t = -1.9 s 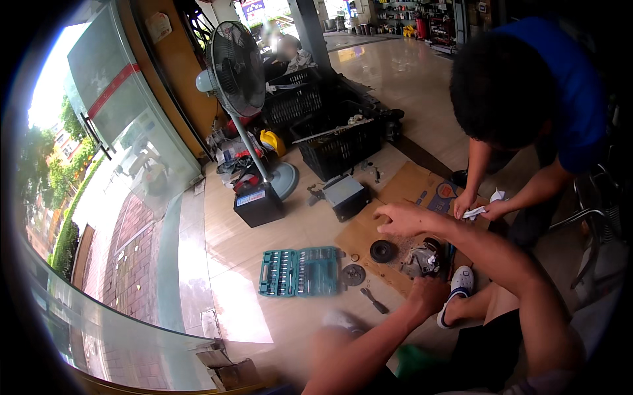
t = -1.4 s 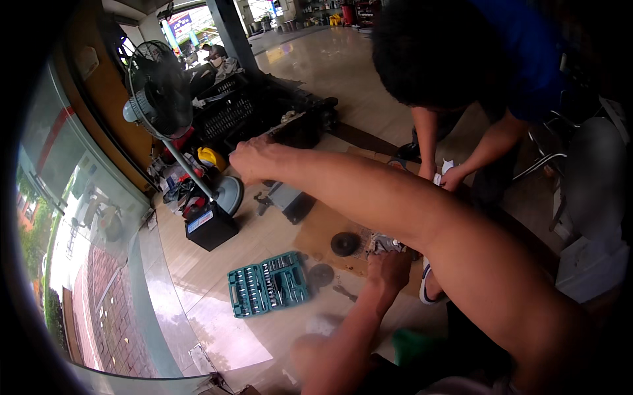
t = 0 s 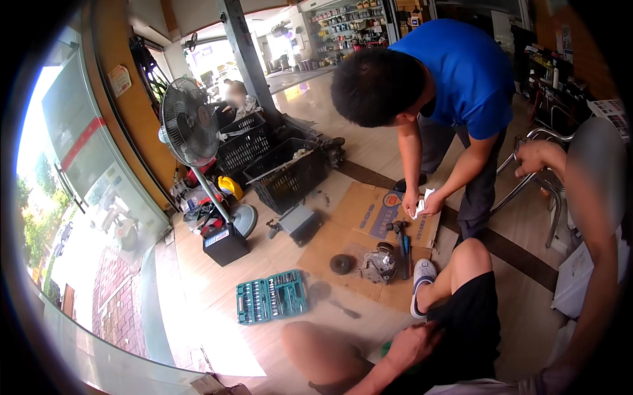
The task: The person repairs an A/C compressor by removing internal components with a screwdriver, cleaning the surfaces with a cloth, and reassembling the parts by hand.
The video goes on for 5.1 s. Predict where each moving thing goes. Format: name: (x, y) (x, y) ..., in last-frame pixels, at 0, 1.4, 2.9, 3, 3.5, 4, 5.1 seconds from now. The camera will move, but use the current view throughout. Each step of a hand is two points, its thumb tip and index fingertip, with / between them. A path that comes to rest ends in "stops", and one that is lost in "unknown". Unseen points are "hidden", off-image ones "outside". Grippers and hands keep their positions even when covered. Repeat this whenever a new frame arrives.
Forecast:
left hand: (441, 333)/(438, 325) (332, 266)/(326, 261) (380, 308)/(383, 302) (381, 306)/(385, 300) (380, 304)/(385, 291) (361, 304)/(364, 290) (359, 305)/(366, 295)
right hand: (519, 178)/(522, 169) (409, 289)/(410, 285) (401, 297)/(402, 292) (401, 293)/(399, 289) (395, 250)/(398, 250) (387, 250)/(385, 252) (392, 246)/(394, 248)

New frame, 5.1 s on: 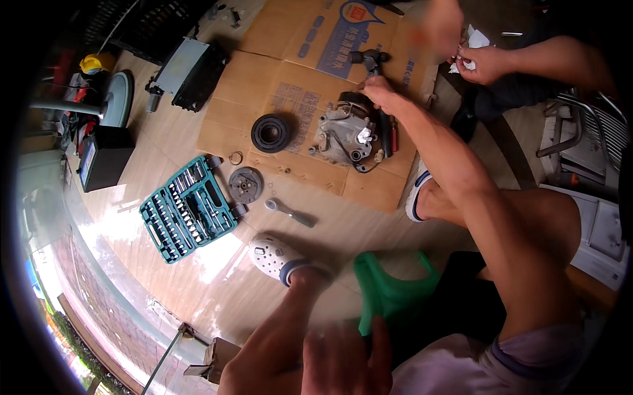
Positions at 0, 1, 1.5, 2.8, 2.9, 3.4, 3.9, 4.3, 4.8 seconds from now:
left hand: (363, 362)/(369, 326) (392, 330)/(387, 328) (396, 308)/(394, 308) (397, 294)/(395, 291) (398, 296)/(394, 295) (400, 292)/(394, 290) (400, 279)/(394, 277) (417, 255)/(412, 252) (419, 253)/(418, 247)
right hand: (354, 90)/(356, 93) (421, 142)/(427, 128) (437, 259)/(438, 235) (422, 276)/(418, 257) (421, 278)/(417, 260) (390, 248)/(385, 227) (333, 228)/(314, 183) outside unknown

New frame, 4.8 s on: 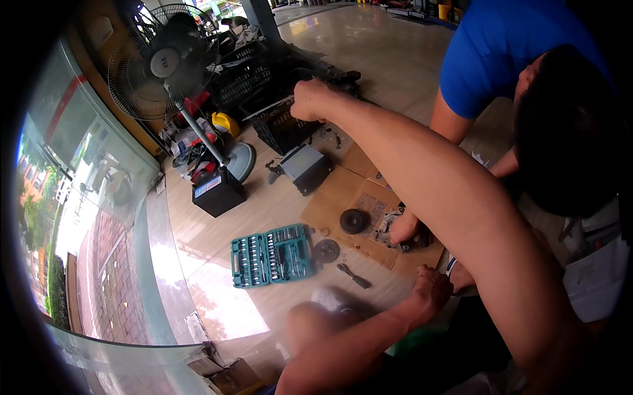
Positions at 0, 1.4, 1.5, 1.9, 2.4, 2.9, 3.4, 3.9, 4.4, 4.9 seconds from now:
left hand: (437, 290)/(437, 288) (440, 318)/(439, 315) (427, 313)/(425, 314) (417, 325)/(414, 328) (406, 334)/(404, 335) (410, 323)/(408, 321) (410, 321)/(408, 320) (416, 323)/(415, 322) (428, 313)/(426, 311) (419, 259)/(414, 246)
right hand: (303, 109)/(310, 110) (449, 275)/(443, 263) (438, 268)/(430, 252) (432, 296)/(426, 286) (439, 293)/(437, 284) (445, 290)/(433, 275) (449, 282)/(436, 263) (446, 277)/(432, 256) (445, 247)/(435, 228) (508, 196)/(504, 180)

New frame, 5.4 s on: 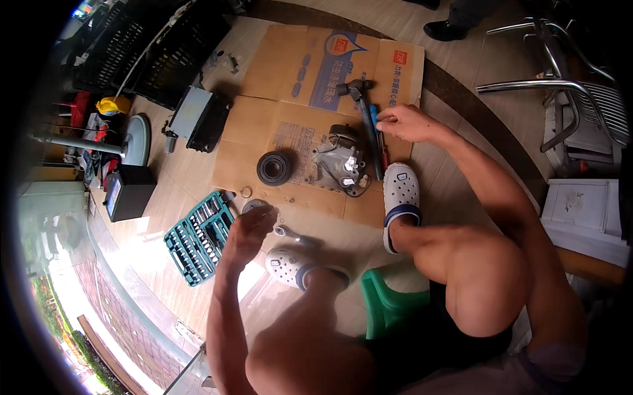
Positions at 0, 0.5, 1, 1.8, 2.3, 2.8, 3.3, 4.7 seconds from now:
grey metal A/C compressor: (338, 161) (344, 167) (340, 170) (345, 179) (341, 181) stops
left hand: (280, 213)/(280, 208) (310, 174)/(320, 182) (310, 180)/(321, 186) (313, 185)/(314, 189) (302, 201)/(304, 206) (218, 220)/(223, 213) (405, 323)/(401, 317) (276, 251)/(279, 251)
right hand: (383, 127)/(386, 122) (348, 125)/(346, 136) (345, 125)/(341, 136) (360, 141)/(358, 152) (395, 167)/(395, 162) (434, 145)/(432, 140) (528, 273)/(531, 236) (402, 223)/(401, 215)

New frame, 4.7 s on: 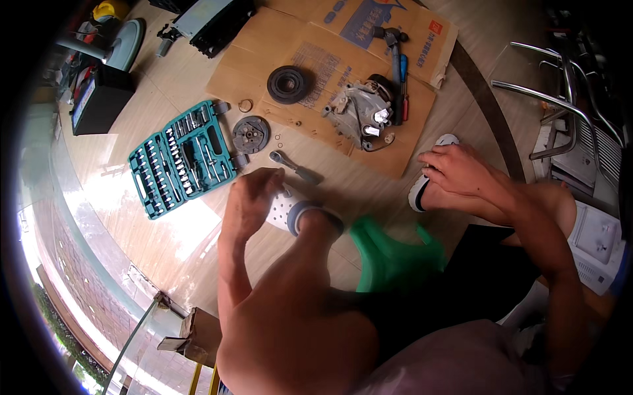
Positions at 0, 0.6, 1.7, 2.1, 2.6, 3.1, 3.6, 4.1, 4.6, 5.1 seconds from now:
left hand: (276, 177)/(275, 180) (339, 126)/(336, 130) (347, 97)/(351, 104) (354, 95)/(352, 99) (351, 93)/(344, 103) (341, 89)/(337, 99) (345, 91)/(340, 101) (344, 93)/(339, 104) (344, 92)/(339, 103) (334, 93)/(334, 103)
right hand: (423, 169)/(420, 162) (363, 102)/(361, 94) (367, 99)/(361, 102) (364, 100)/(363, 101) (360, 103)/(365, 104) (349, 98)/(360, 105) (359, 107)/(364, 106) (359, 103)/(362, 105) (362, 103)/(360, 102) (375, 100)/(365, 92)

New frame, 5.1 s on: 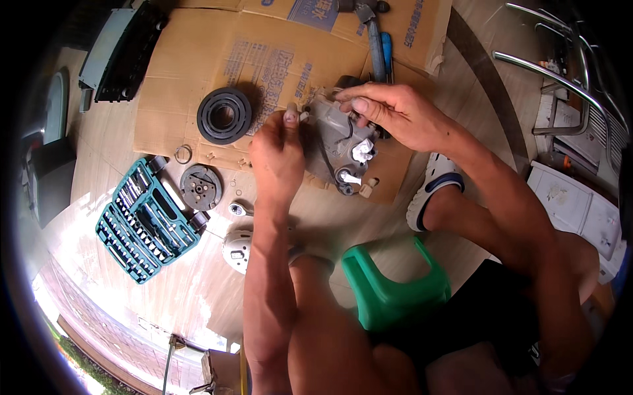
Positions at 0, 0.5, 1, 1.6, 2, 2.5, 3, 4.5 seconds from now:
small black screwdriver: (348, 101) hidden hidden (378, 120) (388, 124) (422, 137) hidden hidden
left hand: (294, 112)/(298, 124) (309, 111)/(303, 104) (258, 118)/(254, 114) (310, 137)/(304, 128) (306, 138)/(301, 129) (289, 142)/(286, 139) (212, 222)/(213, 208) (473, 364)/(482, 325)
right hand: (358, 119)/(340, 104) (356, 129)/(352, 120) (406, 102)/(405, 100) (375, 126)/(376, 117) (374, 125)/(378, 114) (412, 136)/(413, 131) (397, 162)/(394, 150) (511, 205)/(500, 169)

